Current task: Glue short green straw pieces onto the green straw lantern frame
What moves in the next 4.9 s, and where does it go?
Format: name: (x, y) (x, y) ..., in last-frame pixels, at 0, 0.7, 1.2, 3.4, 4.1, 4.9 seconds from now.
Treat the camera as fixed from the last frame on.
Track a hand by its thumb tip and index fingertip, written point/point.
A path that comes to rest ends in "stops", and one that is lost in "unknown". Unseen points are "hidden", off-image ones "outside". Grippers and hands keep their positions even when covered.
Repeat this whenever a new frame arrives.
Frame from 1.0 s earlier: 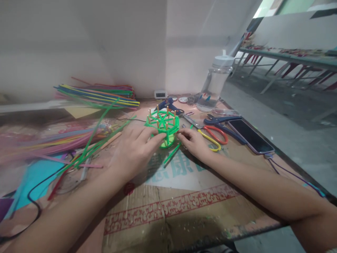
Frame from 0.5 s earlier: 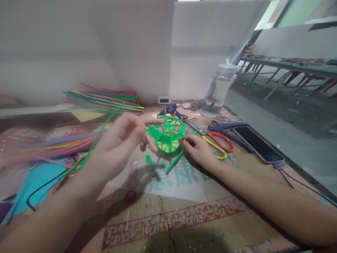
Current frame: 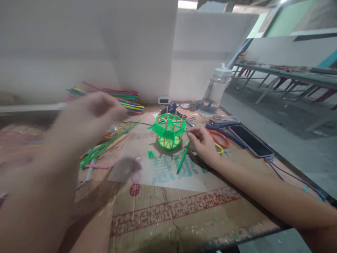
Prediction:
green straw lantern frame: (170, 131) (170, 131) (170, 131) (170, 131) (155, 128) (153, 126)
blue hot glue gun: (170, 109) (170, 109) (170, 109) (172, 109) (184, 92) (190, 125)
right hand: (187, 135)/(187, 135) (181, 151)/(177, 154) (171, 148)/(171, 150) (178, 117)/(178, 110) (179, 94)/(182, 98) (181, 135)/(185, 134)

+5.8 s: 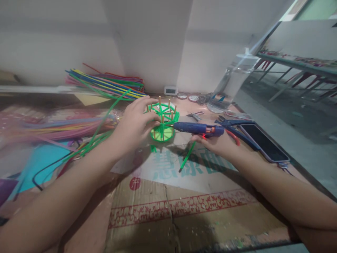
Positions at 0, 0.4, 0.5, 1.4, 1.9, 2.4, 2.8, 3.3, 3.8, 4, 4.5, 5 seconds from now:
blue hot glue gun: (200, 129) (198, 131) (198, 131) (196, 135) (196, 134) (197, 132) (197, 131) (196, 132) (195, 134) (194, 134) (197, 131) (196, 131)

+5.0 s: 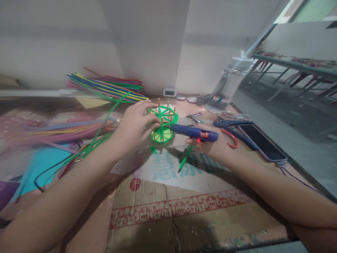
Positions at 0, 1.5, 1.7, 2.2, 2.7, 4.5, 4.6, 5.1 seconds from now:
blue hot glue gun: (195, 132) (194, 133) (195, 132) (194, 133) (195, 133) (177, 101) stops
short green straw piece: (155, 150) (155, 150) (155, 150) (155, 150) (155, 150) hidden hidden (163, 143)
right hand: (182, 140)/(194, 139) (183, 140)/(194, 140) (182, 139)/(196, 140) (183, 141)/(192, 140) (183, 140)/(193, 140) (194, 99)/(197, 94) (203, 101)/(205, 94) (167, 142)/(165, 144)

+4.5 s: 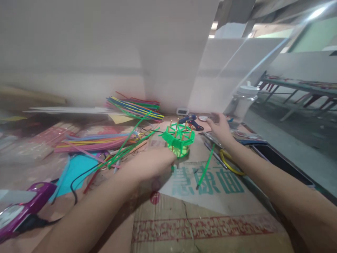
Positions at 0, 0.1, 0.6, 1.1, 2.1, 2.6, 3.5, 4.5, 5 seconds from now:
short green straw piece: hidden hidden (182, 158) (182, 149) (181, 144) stops
right hand: (207, 120)/(209, 115) (216, 122)/(218, 116) (188, 158)/(185, 159) (188, 158)/(187, 162) (187, 149)/(189, 155) (184, 147)/(187, 152) (185, 144)/(186, 155) (186, 148)/(184, 141) (184, 147)/(185, 153)

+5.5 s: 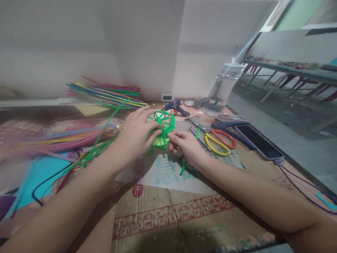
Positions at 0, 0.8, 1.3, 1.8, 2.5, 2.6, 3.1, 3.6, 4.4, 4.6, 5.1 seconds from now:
long translucent glue stick: hidden hidden hidden hidden (156, 31) (187, 53) (208, 51) (249, 60) (229, 71) (233, 73) (223, 77)
left hand: (159, 131)/(159, 130) (159, 131)/(160, 130) (119, 106)/(123, 111) (141, 115)/(140, 109) (148, 34)/(156, 29) (189, 37)/(201, 34) (226, 112)/(213, 112) unknown
right hand: (165, 134)/(168, 141) (162, 136)/(170, 143) (187, 113)/(189, 124) (186, 117)/(186, 119) (185, 96)/(185, 73) (173, 83)/(170, 69) (187, 55)/(186, 69) (231, 57)/(227, 69) (197, 84)/(195, 87) (199, 84)/(198, 87) (196, 88)/(195, 91)

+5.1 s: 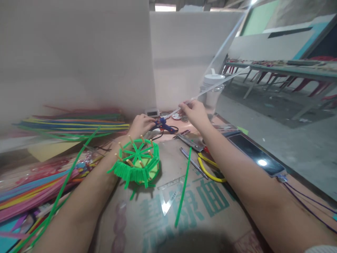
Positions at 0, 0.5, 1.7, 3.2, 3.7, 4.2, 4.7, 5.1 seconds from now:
blue hot glue gun: (161, 124) (160, 124) (158, 138) (158, 138) (158, 138) (158, 138) (158, 138) (158, 127)
long translucent glue stick: (205, 91) (199, 103) (199, 118) stops
short green straw piece: (132, 195) (132, 195) hidden (157, 203) (160, 205) (158, 202) (149, 219) (149, 219)
right hand: (179, 104)/(178, 107) (179, 106)/(178, 112) (181, 158)/(186, 165) (159, 224)/(159, 208) (160, 224)/(155, 208) (160, 222)/(162, 213) (181, 144)/(179, 139) (161, 131)/(163, 123)

